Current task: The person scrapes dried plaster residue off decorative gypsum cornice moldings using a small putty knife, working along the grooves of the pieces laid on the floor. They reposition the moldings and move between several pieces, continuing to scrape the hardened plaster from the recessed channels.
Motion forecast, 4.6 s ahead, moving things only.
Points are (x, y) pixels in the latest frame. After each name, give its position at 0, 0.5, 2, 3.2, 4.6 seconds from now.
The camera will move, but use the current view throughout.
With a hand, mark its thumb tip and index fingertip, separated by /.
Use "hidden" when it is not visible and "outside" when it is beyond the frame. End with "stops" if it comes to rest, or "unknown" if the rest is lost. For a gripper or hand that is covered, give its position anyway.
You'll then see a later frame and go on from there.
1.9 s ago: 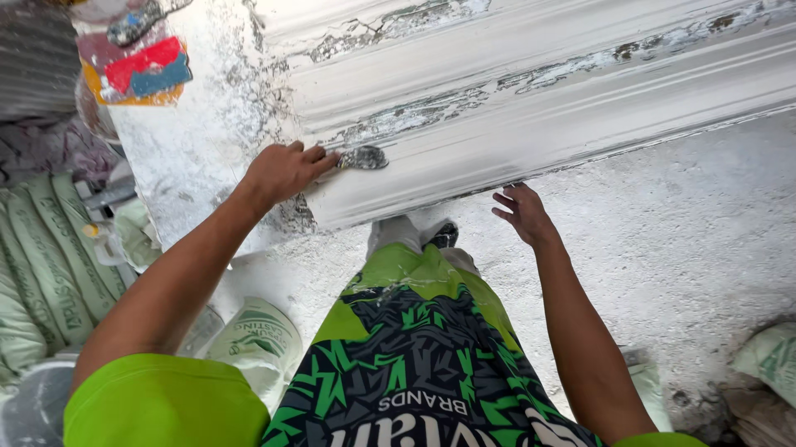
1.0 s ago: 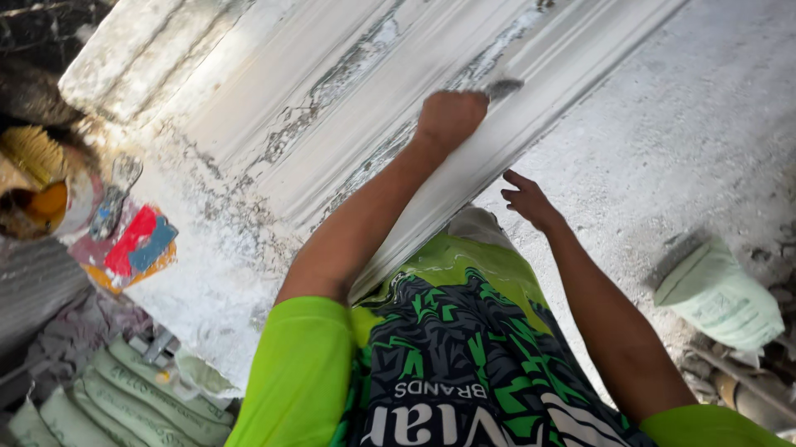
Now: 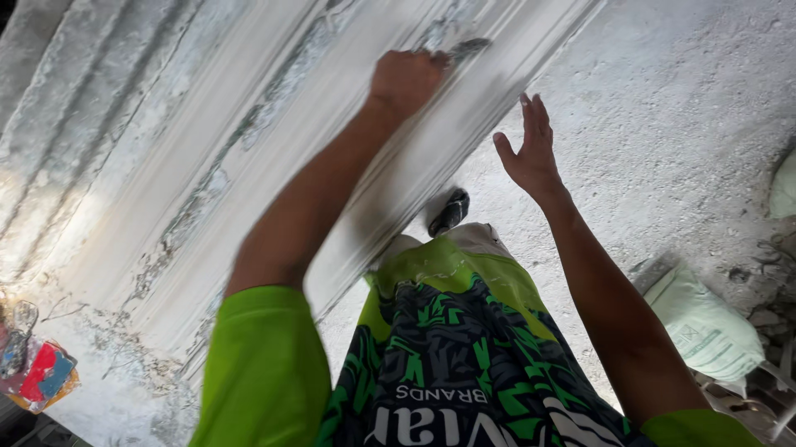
small plaster-crusted putty knife: (456, 53) outside outside outside outside
left hand: (440, 66)/(447, 52) outside outside outside outside
right hand: (491, 133)/(522, 86) (564, 70)/(591, 26) outside outside outside

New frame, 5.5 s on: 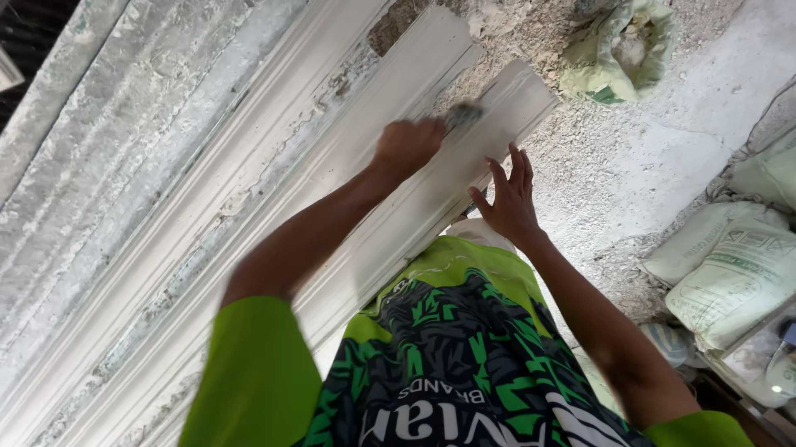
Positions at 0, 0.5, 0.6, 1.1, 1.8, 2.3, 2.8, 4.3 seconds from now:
small plaster-crusted putty knife: (453, 120) (470, 91) (471, 93) (487, 81) (440, 72) (531, 128) (600, 103) (551, 108)
left hand: (430, 135)/(433, 123) (456, 99)/(459, 91) (451, 101)/(457, 88) (461, 97)/(465, 82) (434, 103)/(421, 77) (518, 189)/(522, 155) (443, 125)/(428, 107) (435, 135)/(419, 117)
right hand: (471, 191)/(488, 158) (505, 176)/(520, 146) (517, 170)/(533, 140) (530, 159)/(542, 129) (540, 148)/(539, 127) (523, 158)/(503, 152) (619, 119)/(608, 115) (566, 116)/(558, 107)

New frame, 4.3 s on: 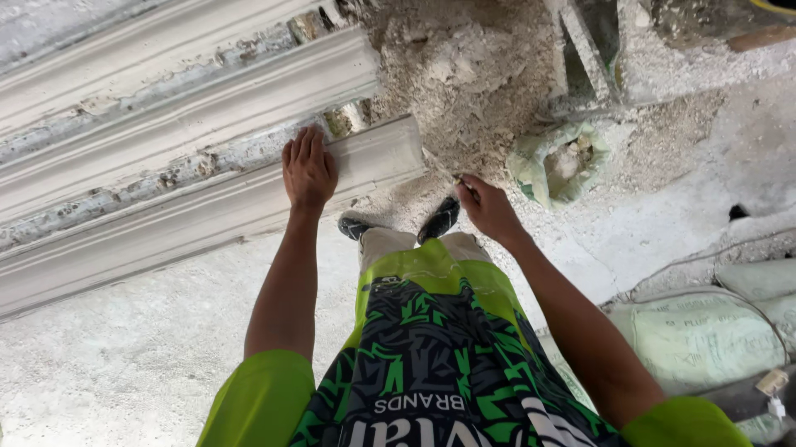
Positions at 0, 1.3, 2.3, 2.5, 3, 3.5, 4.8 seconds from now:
small plaster-crusted putty knife: (450, 175) (458, 178) (419, 108) (417, 103) (408, 84) (406, 49) (373, 0)
left hand: (327, 143)/(321, 120) (324, 148)/(322, 128) (329, 149)/(325, 130) (327, 150)/(326, 131) (329, 150)/(326, 131) (327, 151)/(325, 130) (279, 86)/(274, 62)
right hand: (456, 188)/(458, 177) (467, 189)/(466, 182) (414, 115)/(415, 113) (419, 115)/(421, 119) (413, 90)/(415, 89) (413, 62)/(418, 65) (385, 18)/(390, 20)

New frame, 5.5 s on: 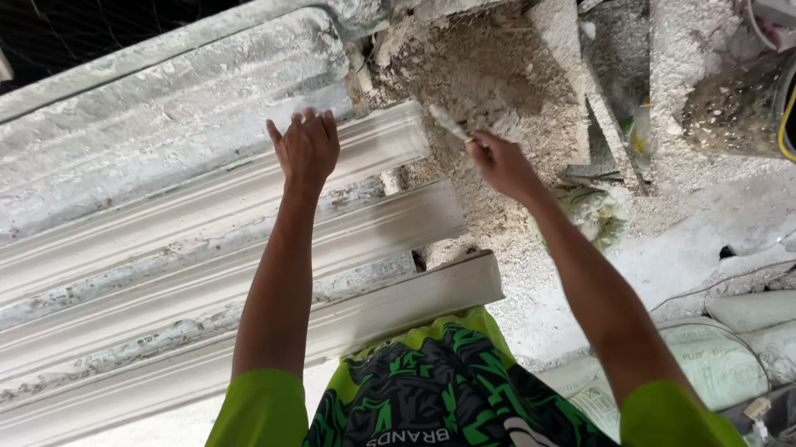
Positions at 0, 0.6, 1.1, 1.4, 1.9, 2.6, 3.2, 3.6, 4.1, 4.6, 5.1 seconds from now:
small plaster-crusted putty knife: (458, 130) (450, 115) (427, 120) (352, 85) (345, 94) (349, 85) (340, 94) (352, 86) (406, 334) (333, 391) outside
left hand: (327, 111)/(323, 125) (333, 108)/(327, 123) (425, 137)/(422, 117) (337, 109)/(338, 104) (320, 120)/(324, 101) (342, 94)/(352, 90) (341, 96)/(342, 107) (341, 112)/(346, 74) (416, 360)/(394, 341) (348, 404)/(351, 386) outside
right hand: (470, 150)/(467, 145) (463, 132)/(462, 129) (462, 170)/(454, 154) (481, 182)/(487, 165) (539, 213)/(542, 197) (500, 199)/(498, 191) (566, 236)/(562, 226) (557, 261)/(553, 252) (499, 287)/(498, 287) (395, 356)/(398, 354) outside

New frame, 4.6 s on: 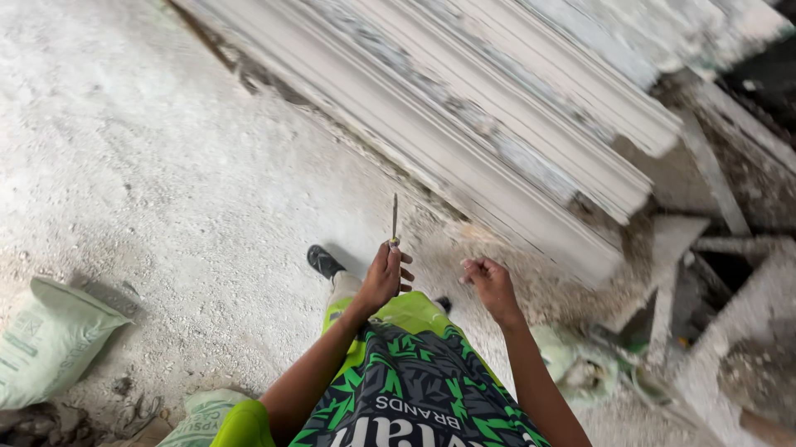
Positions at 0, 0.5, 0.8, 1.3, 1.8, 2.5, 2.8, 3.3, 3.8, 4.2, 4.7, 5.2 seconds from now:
small plaster-crusted putty knife: (394, 233) (188, 186) (157, 153) (74, 1) outside outside outside outside outside outside outside outside
left hand: (397, 251)/(401, 248) (195, 196)/(193, 188) (161, 158)/(161, 160) (49, 50)/(41, 44) outside outside outside outside outside outside outside outside
right hand: (467, 262)/(462, 267) (260, 169)/(270, 179) (174, 148)/(179, 149) (88, 23)/(99, 22) outside outside outside outside outside outside outside outside

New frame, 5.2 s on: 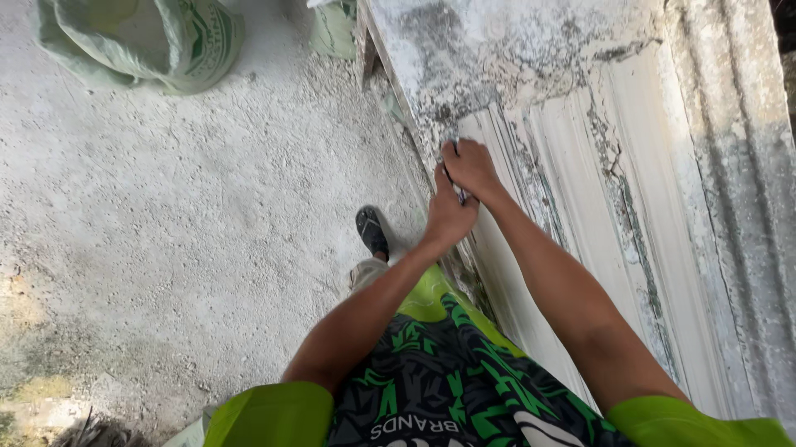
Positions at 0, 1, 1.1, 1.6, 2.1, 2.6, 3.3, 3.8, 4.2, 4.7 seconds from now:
small plaster-crusted putty knife: (453, 151) (362, 130) (314, 190) (364, 178) (458, 232) (453, 227) (472, 278) (487, 309) (493, 316) (523, 388)
left hand: (471, 202)/(441, 167) (367, 138)/(353, 159) (337, 192)/(321, 202) (350, 194)/(352, 171) (434, 219)/(449, 224) (434, 215)/(439, 219) (456, 269)/(458, 269) (471, 302)/(472, 301) (483, 311)/(479, 307) (512, 381)/(512, 378)
right hand: (442, 141)/(452, 163) (538, 281)/(525, 273) (528, 295)/(519, 284) (438, 318)/(441, 303) (486, 360)/(505, 392) (493, 349)/(514, 396) (493, 343)/(512, 390) (494, 342)/(516, 390) (483, 368)/(497, 393) (512, 426)/(519, 427)

